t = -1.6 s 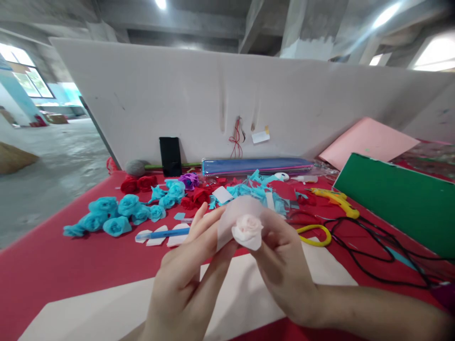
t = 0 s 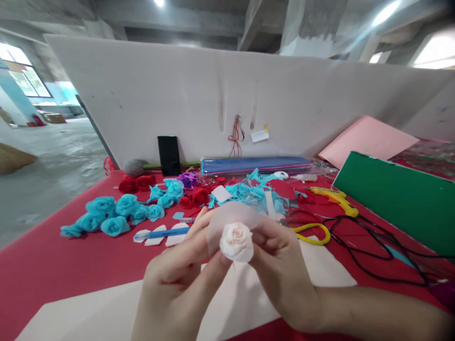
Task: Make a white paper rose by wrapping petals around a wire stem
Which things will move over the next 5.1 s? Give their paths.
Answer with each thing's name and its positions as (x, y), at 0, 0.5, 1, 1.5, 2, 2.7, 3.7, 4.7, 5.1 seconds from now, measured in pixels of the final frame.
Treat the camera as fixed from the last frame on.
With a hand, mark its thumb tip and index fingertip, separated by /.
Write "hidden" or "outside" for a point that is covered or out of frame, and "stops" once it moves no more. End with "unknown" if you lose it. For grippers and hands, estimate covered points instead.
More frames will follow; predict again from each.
white paper rose on wire stem: (236, 242) (239, 216) (238, 209) (233, 224) (233, 227) (231, 225) (228, 226) (209, 231) (211, 233)
left hand: (236, 241)/(242, 221) (235, 257)/(228, 211) (216, 219)/(229, 217) (226, 230)/(232, 264) unknown
right hand: (226, 253)/(229, 236) (231, 227)/(231, 225) (236, 220)/(231, 230) (226, 234)/(219, 251) (235, 237)/(222, 258) (234, 237)/(224, 247) (242, 237)/(226, 248) (230, 252)/(232, 260) (224, 250)/(233, 257)

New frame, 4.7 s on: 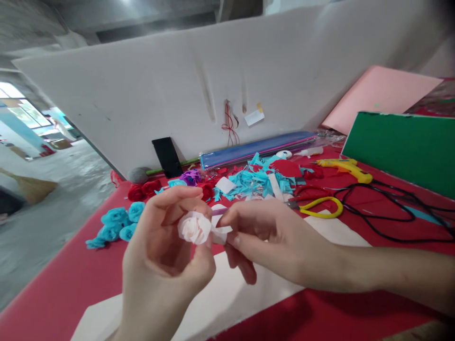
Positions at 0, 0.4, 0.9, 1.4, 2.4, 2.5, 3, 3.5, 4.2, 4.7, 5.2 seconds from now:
white paper rose on wire stem: (199, 227) (202, 230) (204, 239) (204, 247) (199, 244) (200, 242) (203, 240) (208, 239) (211, 230) (242, 252) (251, 276)
left hand: (213, 227)/(202, 196) (215, 231)/(216, 201) (215, 239)/(229, 223) (206, 250)/(231, 229) (209, 245)/(227, 223) (209, 242)/(225, 219) (209, 238)/(227, 219) (209, 242)/(230, 233) (189, 194)/(215, 215) (220, 224)/(237, 231) (235, 247)/(244, 258)
right hand: (226, 245)/(227, 252) (217, 244)/(229, 249) (219, 250)/(222, 257) (227, 256)/(236, 268) (228, 248)/(221, 263) (234, 251)/(225, 260) (237, 244)/(236, 251) (238, 240)/(242, 259) (223, 241)/(235, 271) (248, 251)/(242, 265) (252, 263)/(251, 271)

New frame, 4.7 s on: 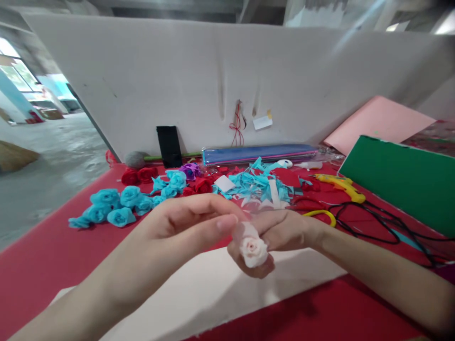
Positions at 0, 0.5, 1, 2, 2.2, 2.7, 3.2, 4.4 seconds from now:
white paper rose on wire stem: (252, 248) (262, 273) (264, 284) (268, 268) (268, 266) (266, 263) (267, 265) (261, 234)
left hand: (240, 215)/(258, 224) (248, 241)/(259, 253) (243, 249)/(260, 256) (258, 262)/(283, 283) (257, 258)/(272, 274) (256, 280)/(267, 280) (259, 274)/(241, 269) (251, 222)/(253, 227)
right hand: (262, 247)/(249, 261) (260, 260)/(259, 268) (267, 264)/(274, 281) (269, 249)/(275, 268) (269, 246)/(275, 266) (280, 242)/(286, 260) (288, 248)/(296, 261) (258, 228)/(274, 234)

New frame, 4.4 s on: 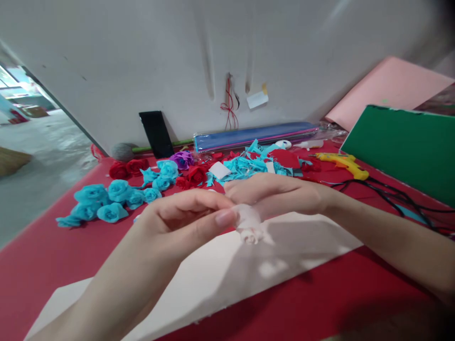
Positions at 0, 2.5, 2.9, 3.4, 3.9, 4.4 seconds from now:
white paper rose on wire stem: (249, 224) (236, 249) (225, 244) (224, 238) (234, 229) (237, 228)
left hand: (235, 212)/(239, 218) (230, 230)/(243, 239) (234, 241)/(244, 251) (226, 241)/(227, 250) (213, 213)/(221, 221) (220, 221)/(237, 225)
right hand: (246, 218)/(266, 224) (240, 232)/(255, 246) (240, 236)/(254, 255) (240, 231)/(250, 242) (242, 217)/(250, 228) (241, 221)/(259, 227)

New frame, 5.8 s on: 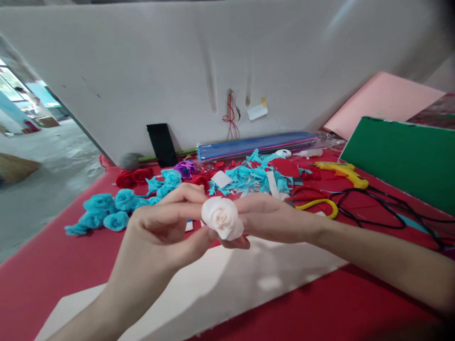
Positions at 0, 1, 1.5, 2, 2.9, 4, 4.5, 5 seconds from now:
white paper rose on wire stem: (223, 219) (224, 178) (193, 205) (194, 208) (196, 204) (193, 209) (185, 197) (184, 194)
left hand: (222, 225)/(228, 223) (177, 214)/(179, 213) (176, 235)/(177, 232) (173, 232)/(174, 228) (172, 231)/(173, 228) (177, 236)/(178, 229) (178, 234)/(179, 224) (177, 230)/(178, 220)
right hand: (225, 227)/(242, 247) (234, 184)/(238, 207) (198, 210)/(199, 222) (199, 212)/(200, 223) (198, 210)/(198, 223) (197, 213)/(198, 225) (179, 204)/(180, 207) unknown

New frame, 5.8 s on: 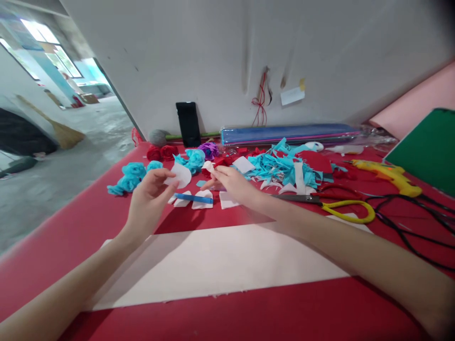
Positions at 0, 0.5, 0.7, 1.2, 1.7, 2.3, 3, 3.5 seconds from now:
white paper rose on wire stem: (209, 167) (243, 139) (275, 151) hidden (341, 174) (317, 151) (319, 168) hidden
white paper petal: (181, 175) (181, 175) (202, 177) hidden hidden hidden (284, 152) (300, 163)
left hand: (179, 181)/(178, 170) (166, 186)/(166, 190) (200, 187)/(182, 191) unknown
right hand: (205, 171)/(202, 177) (246, 153)/(240, 180) (280, 167)/(260, 190) unknown

